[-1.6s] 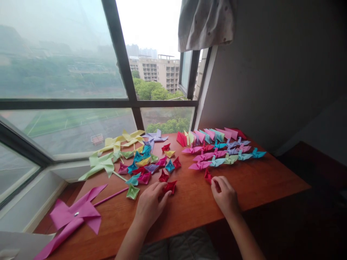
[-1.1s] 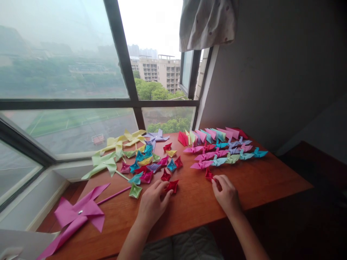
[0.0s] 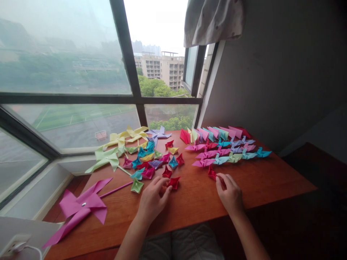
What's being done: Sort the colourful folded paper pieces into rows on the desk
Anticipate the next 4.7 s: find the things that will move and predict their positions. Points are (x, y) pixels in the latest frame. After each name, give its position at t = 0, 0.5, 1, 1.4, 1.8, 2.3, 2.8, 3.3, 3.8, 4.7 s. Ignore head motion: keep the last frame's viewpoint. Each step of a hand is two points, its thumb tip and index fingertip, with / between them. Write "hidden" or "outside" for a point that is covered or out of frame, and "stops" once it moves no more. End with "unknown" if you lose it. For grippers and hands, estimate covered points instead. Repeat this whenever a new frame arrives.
red paper boat: (173, 183) (174, 184) (176, 185) (176, 187) (176, 188) (187, 180) (224, 173) stops
right hand: (218, 178)/(216, 176) (191, 186)/(186, 181) (185, 186)/(181, 180) (185, 187)/(181, 186) (185, 189)/(180, 186) (198, 188)/(194, 186) (230, 177)/(228, 176) (229, 178)/(227, 176) (226, 181)/(224, 177) (219, 180)/(217, 177)

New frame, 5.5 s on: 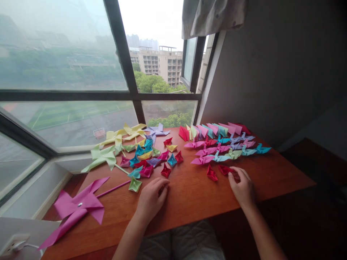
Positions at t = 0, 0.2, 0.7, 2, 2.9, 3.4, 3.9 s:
right hand: (230, 173)/(230, 168) (230, 174)/(229, 170) (229, 173)/(228, 171) (226, 176)/(224, 174) stops

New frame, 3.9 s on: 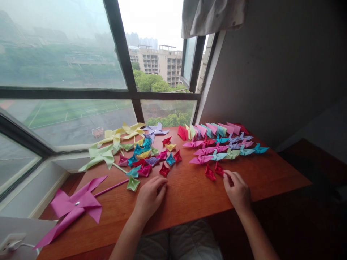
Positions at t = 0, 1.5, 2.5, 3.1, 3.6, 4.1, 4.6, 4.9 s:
red paper boat: (164, 170) (167, 171) (231, 169) stops
right hand: (226, 175)/(223, 172) (174, 178)/(172, 179) (236, 174)/(235, 172) (236, 174)/(235, 172) (236, 174)/(234, 171) (236, 174)/(234, 171) (223, 177)/(222, 173) (180, 172)/(178, 168)

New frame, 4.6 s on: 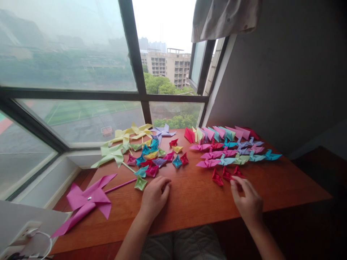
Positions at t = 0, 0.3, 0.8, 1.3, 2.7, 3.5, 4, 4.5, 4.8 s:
red paper boat: (184, 159) (184, 159) (180, 159) (208, 167) (249, 172) stops
left hand: (168, 184)/(171, 183) (167, 184)/(171, 184) (168, 185)/(172, 184) (168, 185)/(172, 184) (167, 184)/(171, 183) (135, 198)/(136, 191) (138, 194)/(136, 187) (141, 193)/(140, 185) (141, 193)/(140, 187)
right hand: (231, 182)/(229, 178) (186, 174)/(184, 170) (183, 163)/(183, 165) (216, 174)/(215, 174) (255, 179)/(255, 175) (259, 181)/(258, 177) (241, 182)/(239, 180) stops

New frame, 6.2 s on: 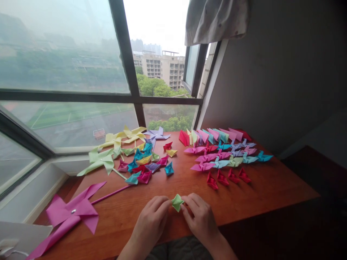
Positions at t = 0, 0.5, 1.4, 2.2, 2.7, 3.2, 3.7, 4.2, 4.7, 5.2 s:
light green paper boat: (177, 203) (193, 197) (252, 174) stops
light teal paper boat: (133, 179) (133, 179) (133, 179) (133, 179) (133, 179) (133, 179) (135, 178) (148, 181) (178, 196) (178, 198)
left hand: (167, 208)/(175, 204) (165, 205)/(170, 196) (167, 205)/(172, 200) (167, 204)/(172, 200) (167, 204)/(172, 200) (145, 190)/(147, 184) (128, 185)/(129, 181) (141, 190)/(143, 187) (167, 203)/(172, 199) (167, 203)/(173, 200)
right hand: (184, 206)/(181, 201) (204, 206)/(200, 204) (257, 179)/(258, 179) (258, 180)/(259, 177) (260, 179)/(258, 173) (266, 182)/(265, 178) (207, 196)/(202, 189) (185, 202)/(180, 197) (189, 198)/(184, 192) (189, 199)/(184, 195)

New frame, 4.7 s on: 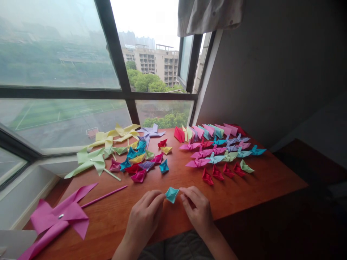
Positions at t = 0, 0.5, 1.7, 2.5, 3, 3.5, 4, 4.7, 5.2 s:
light teal paper boat: (172, 194) (173, 196) (209, 178) (255, 164) stops
right hand: (184, 196)/(179, 190) (184, 196)/(178, 193) (221, 186)/(219, 183) (263, 169)/(263, 168) (251, 172)/(251, 168) (254, 172)/(252, 170) (254, 172)/(252, 170) (261, 173)/(258, 168) (269, 175)/(266, 171)

